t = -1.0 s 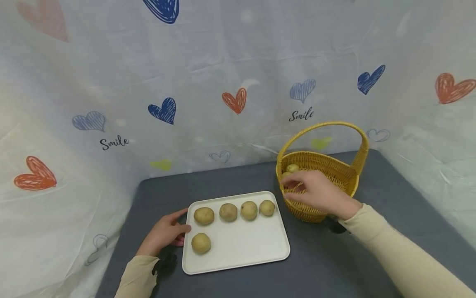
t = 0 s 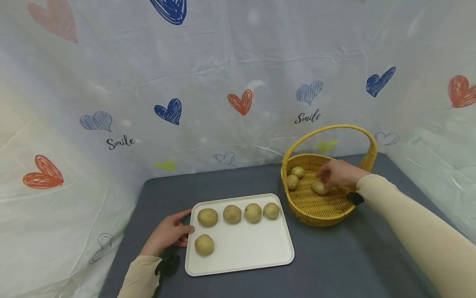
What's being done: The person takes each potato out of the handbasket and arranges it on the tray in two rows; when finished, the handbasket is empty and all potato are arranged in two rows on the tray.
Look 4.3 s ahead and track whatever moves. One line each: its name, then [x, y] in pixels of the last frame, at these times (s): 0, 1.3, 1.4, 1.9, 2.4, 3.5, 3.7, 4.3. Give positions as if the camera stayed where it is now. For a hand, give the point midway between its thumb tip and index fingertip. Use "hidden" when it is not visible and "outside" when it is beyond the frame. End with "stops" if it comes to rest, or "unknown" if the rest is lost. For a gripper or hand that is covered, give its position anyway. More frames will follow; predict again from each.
yellow-brown potato: [320, 187] [317, 180] [315, 179] [298, 192] [262, 214] [230, 239] stops
right hand: [317, 184] [313, 180] [312, 180] [297, 191] [261, 215] [228, 241] stops

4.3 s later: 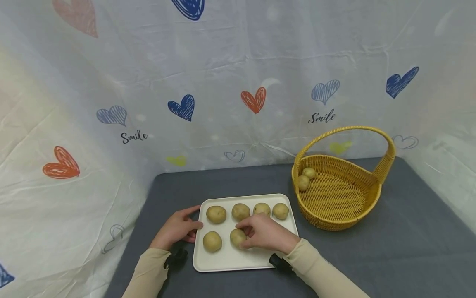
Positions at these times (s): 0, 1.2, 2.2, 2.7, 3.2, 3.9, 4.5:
right hand: [236, 239] [248, 232] [311, 167] [306, 171] [310, 173] [310, 173] [314, 176]

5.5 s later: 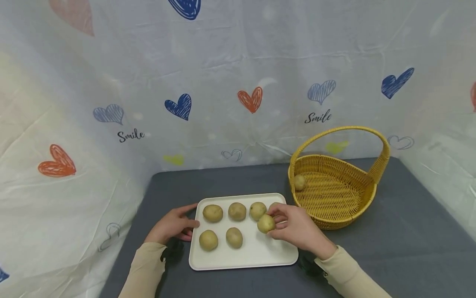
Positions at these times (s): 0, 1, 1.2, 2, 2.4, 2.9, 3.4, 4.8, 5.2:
yellow-brown potato: [266, 223] [259, 235] stops
yellow-brown potato: [298, 182] [298, 182] [298, 182] [298, 182] [298, 182] [298, 182] [298, 182] [300, 183] [308, 180]
right hand: [266, 226] [259, 237] [259, 237] [258, 237] [258, 236] [267, 223] [301, 182] [296, 184] [304, 179]

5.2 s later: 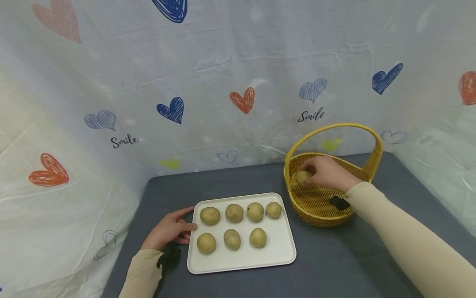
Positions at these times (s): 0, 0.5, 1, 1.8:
yellow-brown potato: [303, 178] [302, 192] [285, 218] [279, 232]
right hand: [300, 177] [299, 191] [282, 221] [274, 235]

